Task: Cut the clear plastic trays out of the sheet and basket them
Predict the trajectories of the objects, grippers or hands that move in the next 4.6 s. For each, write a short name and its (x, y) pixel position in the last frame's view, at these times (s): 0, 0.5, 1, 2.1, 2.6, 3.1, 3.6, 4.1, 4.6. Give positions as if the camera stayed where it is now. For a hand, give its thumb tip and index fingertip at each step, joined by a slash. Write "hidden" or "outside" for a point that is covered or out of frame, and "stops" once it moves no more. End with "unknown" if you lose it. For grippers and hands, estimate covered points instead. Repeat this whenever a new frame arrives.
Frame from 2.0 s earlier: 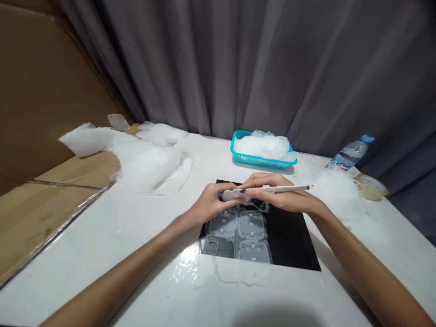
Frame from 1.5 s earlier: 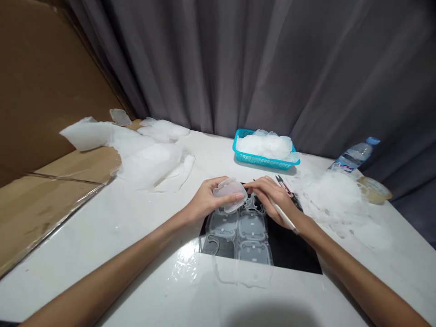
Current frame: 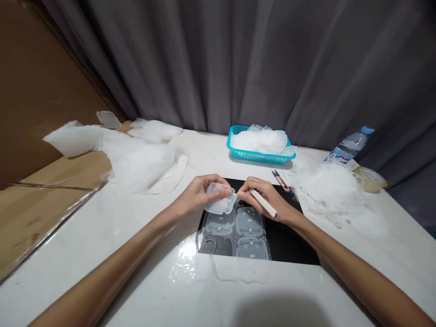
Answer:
white craft knife: (262, 203) (262, 207) (263, 207) (280, 191) (289, 234) (294, 226) (278, 256) (286, 242) (287, 244)
clear plastic tray sheet: (235, 234) (233, 234) (234, 233) (236, 230) (240, 228) (247, 227) (246, 216) (244, 220) (252, 222)
clear plastic tray: (220, 198) (221, 196) (223, 198) (234, 187) (231, 184) (231, 184) (221, 181) hidden hidden
left hand: (234, 191)/(229, 191) (235, 191)/(231, 189) (237, 201)/(233, 189) (241, 216)/(237, 192) (252, 247)/(251, 203) (257, 246)/(252, 202) (257, 220)/(240, 192) (227, 197)/(212, 199) (247, 220)/(253, 205)
right hand: (237, 194)/(241, 200) (234, 207)/(238, 205) (236, 204)/(240, 207) (266, 171)/(254, 174) (265, 233)/(262, 232) (269, 217)/(265, 220) (267, 229)/(265, 224) (289, 224)/(281, 228) (274, 237)/(287, 235)

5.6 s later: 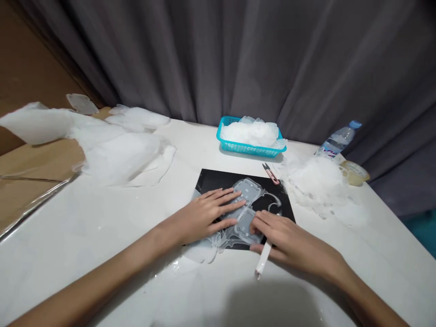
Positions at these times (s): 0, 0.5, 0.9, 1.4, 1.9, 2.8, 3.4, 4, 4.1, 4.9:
white craft knife: (264, 255) (292, 206) (266, 205) (264, 205) (263, 220) (279, 194) (282, 178) (262, 208) (263, 207) (260, 215)
clear plastic tray sheet: (238, 215) (241, 215) (233, 224) (234, 225) (234, 224) (235, 219) (232, 222) (228, 224) stops
clear plastic tray: hidden hidden hidden hidden hidden hidden (230, 190) (219, 188) (219, 189) (218, 196)
left hand: (237, 222)/(247, 201) (236, 210)/(238, 201) (234, 209)/(239, 190) (234, 209)/(239, 190) (233, 210)/(239, 191) (234, 202)/(221, 210) (241, 197)/(237, 189) (234, 189)/(225, 191) stops
right hand: (254, 246)/(255, 238) (285, 194)/(260, 202) (240, 203)/(240, 202) (239, 203)/(239, 204) (242, 208)/(239, 211) (262, 174)/(256, 178) (250, 184)/(237, 179) (234, 198)/(235, 200) stops

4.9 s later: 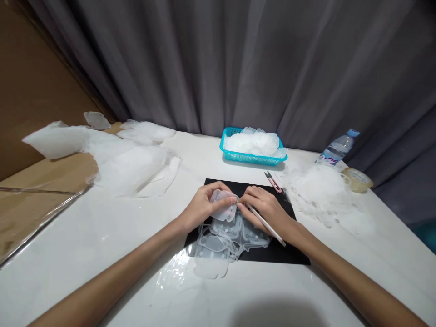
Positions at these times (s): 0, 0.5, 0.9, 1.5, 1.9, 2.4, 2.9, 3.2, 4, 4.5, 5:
white craft knife: (266, 224) (261, 233) (264, 229) (291, 183) (289, 215) (286, 251) (287, 256) (286, 258) (287, 262) (356, 178) (306, 220)
clear plastic tray sheet: (234, 235) (228, 237) (231, 236) (246, 222) (249, 225) (244, 227) (246, 226) (246, 227) (247, 225) (256, 216) (255, 213)
clear plastic tray: (223, 205) (223, 202) (224, 201) (220, 218) (226, 220) (236, 216) (239, 218) (240, 218) (244, 223) hidden hidden
left hand: (237, 199)/(231, 199) (233, 193)/(229, 193) (238, 211)/(232, 193) (232, 231)/(231, 217) (242, 218)/(239, 217) (242, 212)/(238, 215) (240, 218)/(249, 219) (240, 219)/(248, 220) (242, 217)/(248, 220) (242, 230)/(248, 212) (242, 227)/(242, 208)
right hand: (240, 204)/(241, 210) (236, 213)/(239, 211) (238, 209)/(240, 212) (268, 177)/(271, 183) (261, 197)/(258, 197) (253, 218)/(248, 216) (260, 221)/(253, 215) (261, 222)/(253, 217) (262, 223)/(256, 226) (331, 166)/(333, 169) (284, 208)/(273, 204)

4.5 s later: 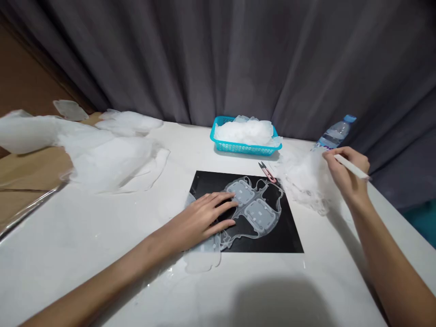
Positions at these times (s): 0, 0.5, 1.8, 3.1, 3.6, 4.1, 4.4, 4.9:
white craft knife: (349, 166) (298, 211) (274, 213) (275, 227) (273, 229) (276, 233) (269, 234) (271, 238)
clear plastic tray sheet: (248, 209) (246, 206) (235, 196) stops
clear plastic tray: (260, 215) (258, 212) (247, 198) (247, 198) (247, 198) (247, 198) (247, 198) (244, 196)
clear plastic tray: (240, 192) (238, 192) (224, 187) stops
left hand: (233, 224)/(239, 205) (233, 221)/(233, 201) (237, 226)/(244, 212) (237, 225)/(244, 213) (235, 225)/(244, 213) (233, 225)/(243, 211) (231, 223)/(243, 211) (246, 206)/(245, 219)
right hand: (325, 155)/(326, 157) (275, 200)/(264, 196) (251, 212)/(251, 215) (252, 216)/(252, 219) (248, 214)/(249, 216) (252, 213)/(256, 219) (247, 213)/(246, 209) (249, 211)/(245, 207)

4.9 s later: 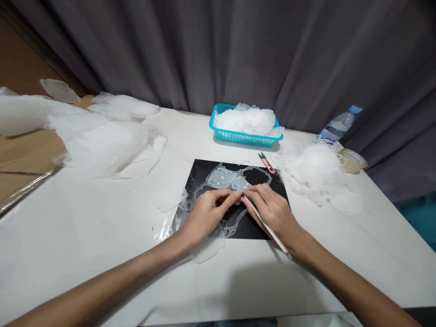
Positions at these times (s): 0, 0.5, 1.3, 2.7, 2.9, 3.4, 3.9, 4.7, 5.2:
white craft knife: (266, 226) (267, 229) (303, 185) (286, 221) (286, 222) (301, 220) (277, 209) (274, 177) (273, 187)
clear plastic tray sheet: (230, 184) (227, 186) (235, 197) (239, 214) (245, 211) (250, 206) (255, 204) (248, 187) (250, 192)
clear plastic tray: (240, 185) (237, 185) (242, 193) (230, 197) (230, 205) (229, 202) (230, 201) (226, 212) (228, 213)
clear plastic tray: (221, 178) (219, 177) hidden hidden hidden hidden hidden hidden (254, 190)
left hand: (243, 195)/(241, 208) (242, 196)/(239, 204) (245, 202)/(236, 178) (240, 199)/(237, 203) (242, 207)/(232, 201) (242, 201)/(234, 200) (240, 200)/(234, 197) (239, 223)/(229, 212) (241, 212)/(237, 212)
right hand: (245, 200)/(242, 197) (243, 203)/(240, 199) (266, 182)/(260, 185) (252, 207)/(245, 209) (252, 207)/(246, 210) (270, 184)/(251, 186) (246, 205)/(245, 201) (269, 174)/(269, 177) (267, 189)/(260, 186)

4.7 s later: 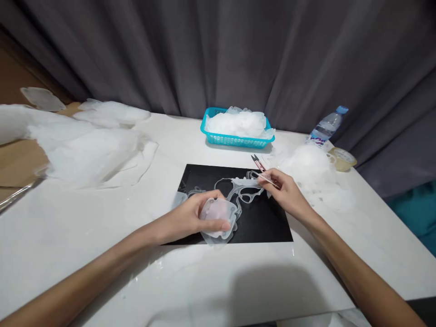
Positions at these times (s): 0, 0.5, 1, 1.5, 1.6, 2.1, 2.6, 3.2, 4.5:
white craft knife: (267, 179) (265, 189) (252, 193) (237, 112) (240, 126) (257, 181) (247, 192) (241, 204) (241, 213)
clear plastic tray sheet: (242, 191) (242, 196) (230, 212) (242, 204) (240, 205) (216, 202) (222, 204) stops
clear plastic tray: (218, 217) (219, 219) (237, 195) (233, 111) (231, 113) hidden hidden hidden hidden
clear plastic tray: hidden (246, 194) (247, 198) (249, 201) (247, 201) (218, 183) (217, 182) stops
left hand: (231, 228)/(222, 217) (233, 217)/(229, 217) (230, 194)/(229, 192) (247, 198)/(231, 195) (242, 198)/(230, 199) (213, 180)/(204, 182) (210, 207)/(216, 202) (212, 206)/(217, 204) (209, 202)/(212, 203)
right hand: (261, 176)/(262, 179) (259, 191)/(252, 189) (251, 193)/(249, 193) (239, 110)/(241, 110) (240, 116)/(241, 122) (230, 181)/(231, 184) (221, 196)/(221, 194) (220, 199)/(219, 200) (218, 198)/(213, 192)

